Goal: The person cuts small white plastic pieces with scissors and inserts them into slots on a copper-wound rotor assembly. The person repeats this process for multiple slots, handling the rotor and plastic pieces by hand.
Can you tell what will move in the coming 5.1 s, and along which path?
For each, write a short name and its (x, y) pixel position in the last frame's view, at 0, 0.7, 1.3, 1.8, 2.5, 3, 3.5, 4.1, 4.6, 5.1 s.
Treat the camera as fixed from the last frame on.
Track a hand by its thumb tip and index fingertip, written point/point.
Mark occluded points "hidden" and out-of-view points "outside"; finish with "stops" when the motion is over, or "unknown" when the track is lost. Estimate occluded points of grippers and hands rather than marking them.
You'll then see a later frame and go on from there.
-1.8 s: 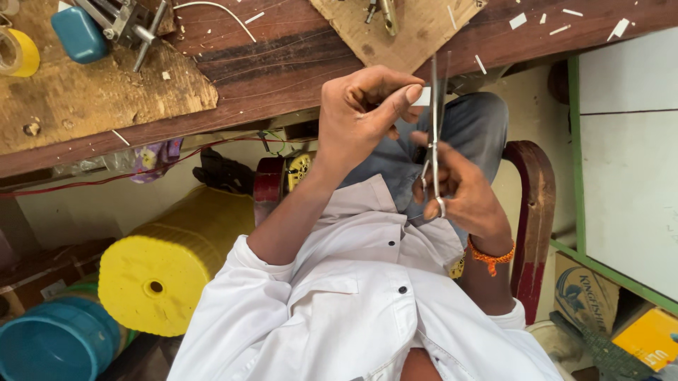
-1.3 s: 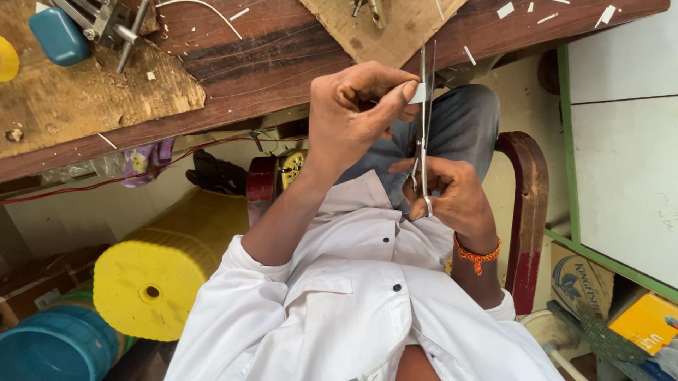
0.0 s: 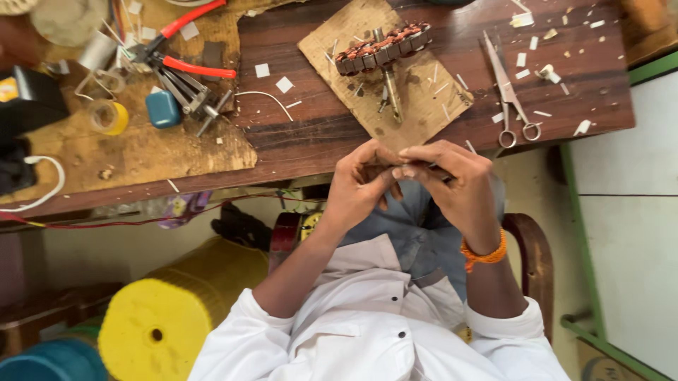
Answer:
small white plastic piece: (405, 164) (413, 176) (418, 170) (431, 168) (424, 182) (418, 183) (430, 196) (425, 181) (412, 182) (406, 208)
left hand: (398, 170)/(398, 165) (406, 179)/(409, 175) (412, 178)/(411, 159) (418, 172)/(426, 161) (417, 185)/(416, 177) (416, 189)/(411, 181) (423, 200)/(424, 191) (416, 184)/(414, 178) (403, 192)/(407, 176) (400, 220)/(400, 206)
right hand: (411, 172)/(413, 153) (418, 181)/(425, 175) (420, 161)/(423, 161) (436, 164)/(448, 155) (423, 174)/(440, 179) (421, 179)/(433, 176) (428, 192)/(444, 192) (426, 180)/(428, 168) (412, 182)/(422, 173) (415, 204)/(416, 198)

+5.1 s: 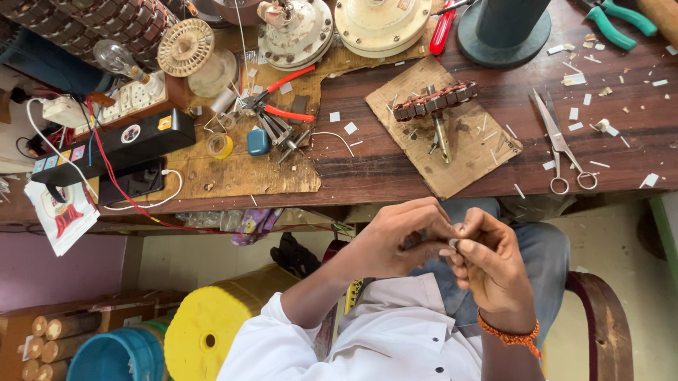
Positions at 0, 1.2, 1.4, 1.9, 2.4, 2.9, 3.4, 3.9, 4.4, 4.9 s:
small white plastic piece: (453, 242) (507, 260) (506, 257) (535, 251) (456, 151) (458, 162) (468, 153) (469, 157) (481, 135) (485, 139)
copper-wound rotor with shaft: (435, 103) (435, 103) (440, 104) (452, 131) (452, 133) (448, 130) (456, 121) (450, 121) (452, 125) (454, 128)
left hand: (446, 252)/(446, 238) (439, 124)/(449, 68) (439, 115)/(437, 63) (440, 138)/(421, 77) (455, 152)/(428, 83) (448, 154)/(462, 113) (462, 148)/(467, 103) (455, 149)/(467, 115) (469, 147)/(469, 115) (471, 150)/(477, 117)
right hand: (464, 242)/(466, 236) (516, 264)/(514, 260) (515, 262)/(514, 259) (535, 253)/(545, 239) (466, 148)/(468, 149) (468, 158)/(466, 161) (476, 148)/(479, 149) (475, 153)/(483, 152) (487, 131)/(490, 127) (493, 135)/(495, 134)

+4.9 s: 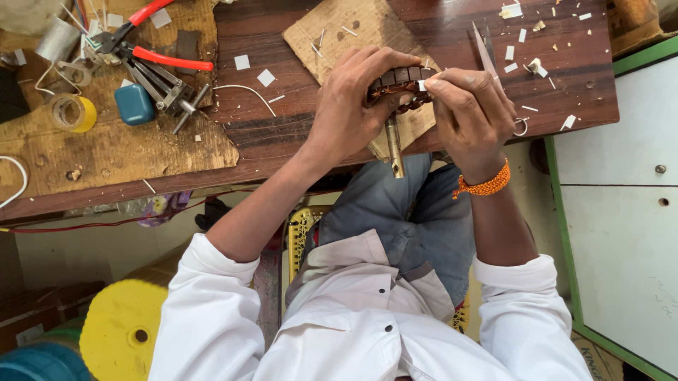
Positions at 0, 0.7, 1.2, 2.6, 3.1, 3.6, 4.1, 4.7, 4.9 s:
small white plastic piece: (422, 86) (430, 87) (425, 86) (412, 91) (421, 92) (441, 89) (445, 87) (433, 85) (430, 85)
copper-wound rotor with shaft: (397, 84) (401, 85) (402, 85) (399, 87) (408, 87) (423, 86) (430, 85) (429, 85) (424, 91)
left hand: (407, 99)/(414, 60) (407, 101)/(418, 60) (410, 100)/(423, 59) (404, 101)/(400, 69) (418, 99)/(405, 76) (436, 99)/(413, 77) (442, 98)/(415, 79) (443, 93)/(424, 72) (442, 89)/(428, 69)
right hand: (430, 81)/(433, 81) (440, 82)/(440, 76) (437, 85)/(436, 78) (425, 95)/(426, 90) (440, 97)/(435, 93) (451, 91)/(448, 88) (460, 88)/(456, 83) (458, 89)/(452, 84) (455, 92)/(450, 87)

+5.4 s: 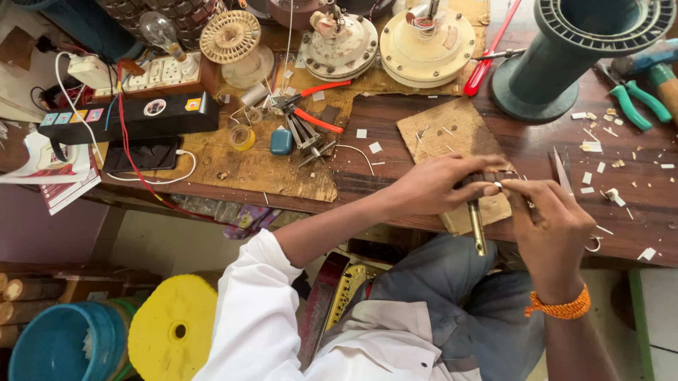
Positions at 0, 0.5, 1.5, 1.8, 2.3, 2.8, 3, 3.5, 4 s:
small white plastic piece: (497, 185) (500, 186) (506, 179) (510, 184) (498, 200) (487, 216) (479, 218) (474, 226) (475, 231)
copper-wound rotor with shaft: (479, 180) (486, 183) (494, 177) (496, 182) (495, 184) (475, 206) (475, 209) (470, 215) (473, 219)
left hand: (491, 191)/(502, 161) (489, 193)/(489, 171) (502, 188)/(485, 168) (506, 192)/(488, 172) (499, 195)/(489, 174) (481, 223)/(473, 180) (475, 222)/(466, 189) (475, 228)/(465, 199) (478, 231)/(467, 205)
right hand: (513, 190)/(512, 185) (515, 191)/(517, 187) (513, 184)/(511, 175) (521, 193)/(517, 183) (505, 193)/(512, 182) (489, 216)/(494, 191) (482, 220)/(495, 197) (472, 222)/(485, 202) (475, 225)/(486, 210)

